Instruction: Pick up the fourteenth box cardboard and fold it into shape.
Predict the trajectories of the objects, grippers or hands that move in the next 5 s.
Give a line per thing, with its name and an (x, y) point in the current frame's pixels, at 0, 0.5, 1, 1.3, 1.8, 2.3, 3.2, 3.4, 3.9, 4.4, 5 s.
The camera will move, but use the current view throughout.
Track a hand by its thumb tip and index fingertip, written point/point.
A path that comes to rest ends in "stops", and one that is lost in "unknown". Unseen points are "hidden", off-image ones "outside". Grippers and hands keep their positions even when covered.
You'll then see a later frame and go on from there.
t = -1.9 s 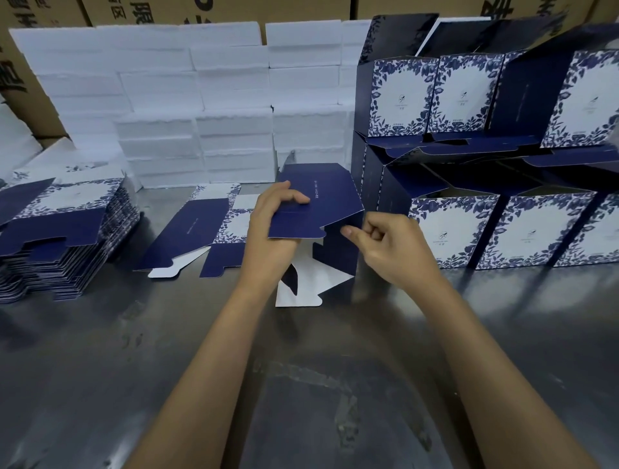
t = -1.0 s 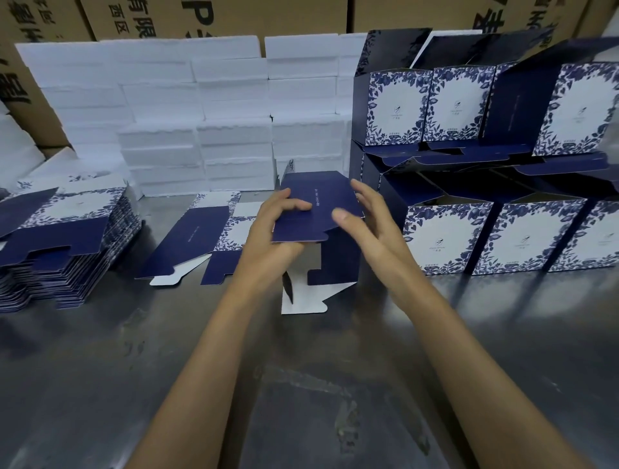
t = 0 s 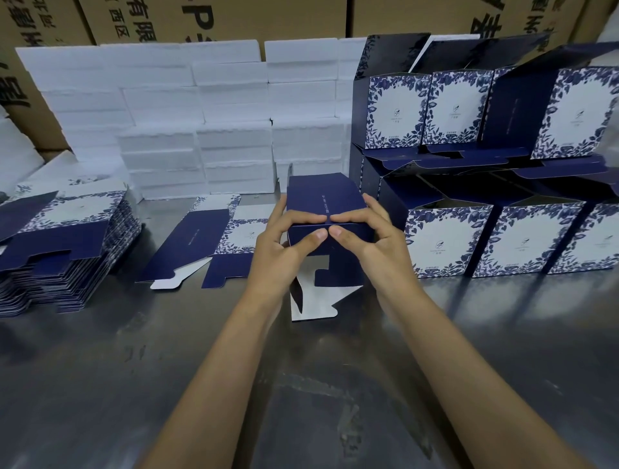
navy and white floral carton: (326, 237) (326, 238) (325, 238) (296, 199) (327, 221) (322, 233) (327, 240) (327, 241) (326, 240) (332, 232) (320, 229)
left hand: (327, 233)/(327, 218) (314, 232)/(316, 215) (308, 231)/(316, 213) (254, 204)/(248, 181) (317, 266)/(317, 280) (268, 203)/(265, 191) (320, 232)/(321, 217) (316, 233)/(320, 217) (307, 231)/(312, 217) (345, 286)/(329, 238) (319, 265)/(304, 238)
right hand: (329, 230)/(332, 218) (344, 229)/(340, 214) (351, 225)/(345, 206) (349, 227)/(347, 204) (332, 225)/(343, 190) (324, 243)/(331, 204) (334, 237)/(334, 220) (335, 236)/(333, 217) (346, 237)/(341, 219) (352, 229)/(346, 210) (362, 238)/(349, 207)

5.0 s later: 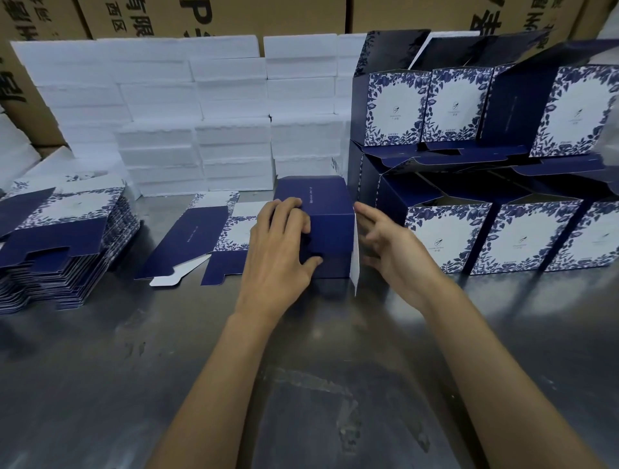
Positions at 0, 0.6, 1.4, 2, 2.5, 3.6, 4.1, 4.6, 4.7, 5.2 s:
navy and white floral carton: (319, 226) (317, 225) (328, 228) (323, 219) (320, 228) (327, 240) stops
left hand: (318, 262)/(303, 235) (310, 251)/(291, 191) (315, 260)/(296, 199) (285, 203)/(268, 192) (249, 187)/(264, 195) (289, 218)/(275, 239) (288, 210)/(270, 222) (283, 195)/(271, 211) (280, 201)/(277, 208) (284, 190)/(273, 207)
right hand: (361, 235)/(348, 204) (322, 252)/(342, 215) (334, 235)/(352, 226) (348, 211)/(343, 210) (361, 240)/(360, 209) (345, 213)/(360, 192) (348, 224)/(354, 198) (347, 226)/(351, 201) (348, 225)/(352, 200) (347, 219)/(354, 197)

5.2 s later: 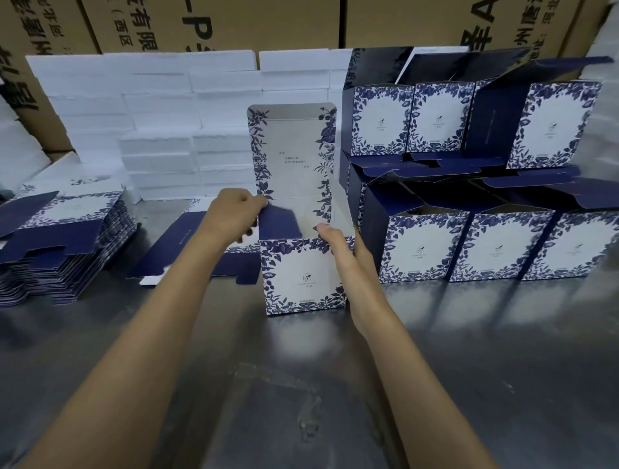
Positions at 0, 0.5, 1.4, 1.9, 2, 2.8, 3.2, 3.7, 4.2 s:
navy and white floral carton: (302, 246) (294, 252) (304, 256) (302, 259) (304, 259) (303, 262) (308, 263) (308, 272) (310, 272)
left hand: (266, 197)/(255, 212) (271, 219)/(253, 213) (273, 223)/(258, 214) (271, 224)/(256, 216) (272, 226)/(257, 217) (268, 221)/(255, 222) (263, 213)/(259, 188) (265, 216)/(272, 214) (293, 206)/(295, 212)
right hand: (317, 225)/(329, 204) (325, 226)/(324, 216) (326, 219)/(339, 232) (330, 211)/(355, 223) (329, 209)/(355, 219) (330, 206)/(349, 222) (345, 214)/(332, 184) (341, 219)/(326, 215) (300, 203)/(302, 216)

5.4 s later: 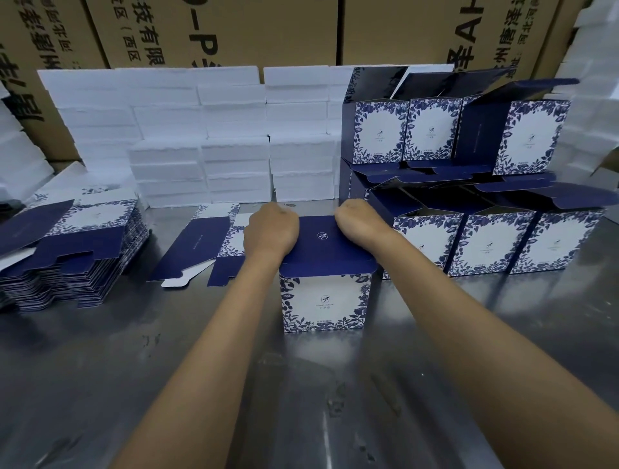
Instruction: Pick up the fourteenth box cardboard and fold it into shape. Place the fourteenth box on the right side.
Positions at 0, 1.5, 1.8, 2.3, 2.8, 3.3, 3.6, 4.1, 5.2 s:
navy and white floral carton: (325, 272) (326, 274) (326, 272) (329, 266) (334, 265) (328, 257) (319, 198) (421, 99) (455, 136)
left hand: (278, 214)/(284, 226) (319, 260)/(321, 245) (323, 261)/(321, 254) (316, 260)/(318, 242) (306, 261)/(310, 241) (325, 269)/(296, 233) (314, 225)/(274, 172) (399, 126)/(371, 69) (416, 147)/(423, 135)
right hand: (346, 218)/(344, 221) (329, 269)/(324, 247) (326, 261)/(329, 250) (341, 256)/(341, 239) (363, 256)/(361, 238) (358, 248)/(353, 248) (351, 188)/(350, 191) (457, 94)/(474, 69) (434, 146)/(442, 132)

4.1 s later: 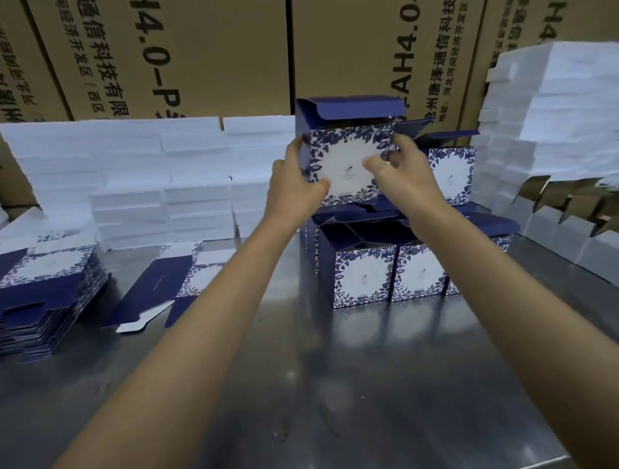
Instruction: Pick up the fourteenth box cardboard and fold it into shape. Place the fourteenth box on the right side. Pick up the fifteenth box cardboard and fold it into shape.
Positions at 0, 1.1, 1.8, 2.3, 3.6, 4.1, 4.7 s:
navy and white floral carton: (348, 153) (390, 176) stops
navy and white floral carton: (182, 284) (182, 284) (186, 285) (198, 281) (248, 272) (242, 279) (245, 307)
left hand: (327, 178)/(302, 132) (353, 189)/(360, 178) (163, 295)/(142, 287) (163, 305)/(138, 278) (205, 294)/(205, 280) (195, 282)/(195, 266) (189, 272)/(196, 268)
right hand: (369, 153)/(383, 132) (368, 189)/(376, 175) (232, 294)/(254, 287) (231, 293)/(241, 278) (281, 288)/(274, 271) (276, 286)/(270, 272) (284, 271)/(273, 268)

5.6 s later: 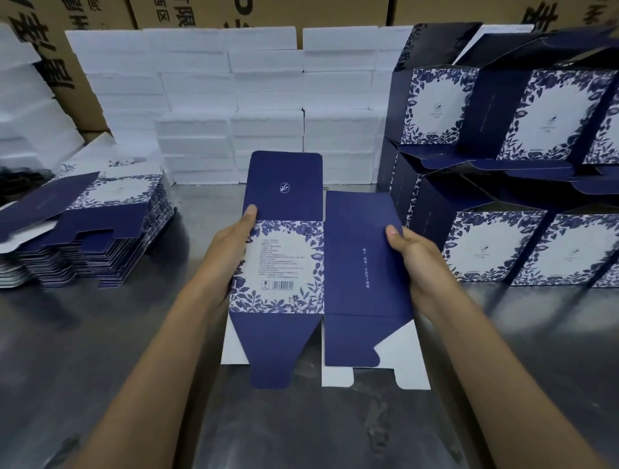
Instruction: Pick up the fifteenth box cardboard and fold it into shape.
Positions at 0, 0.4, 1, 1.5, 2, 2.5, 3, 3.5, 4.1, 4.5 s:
navy and white floral carton: (324, 269) (312, 249) (325, 227) (335, 231) (321, 234) (319, 235) (319, 235) (322, 235) (330, 237) (337, 237)
left hand: (257, 208)/(271, 230) (245, 204)/(262, 217) (273, 229)/(251, 217) (323, 237)/(318, 203) (310, 243)/(316, 210) (309, 243)/(313, 210) (308, 242)/(314, 210) (315, 248)/(318, 211) (323, 250)/(328, 209) (339, 266)/(333, 199)
right hand: (383, 228)/(367, 226) (373, 232)/(356, 238) (387, 231)/(378, 234) (380, 239)/(359, 224) (330, 254)/(353, 210) (337, 273)/(370, 285) (343, 268)/(373, 282) (347, 254)/(380, 270) (367, 229)/(383, 229) (348, 239)/(351, 215)

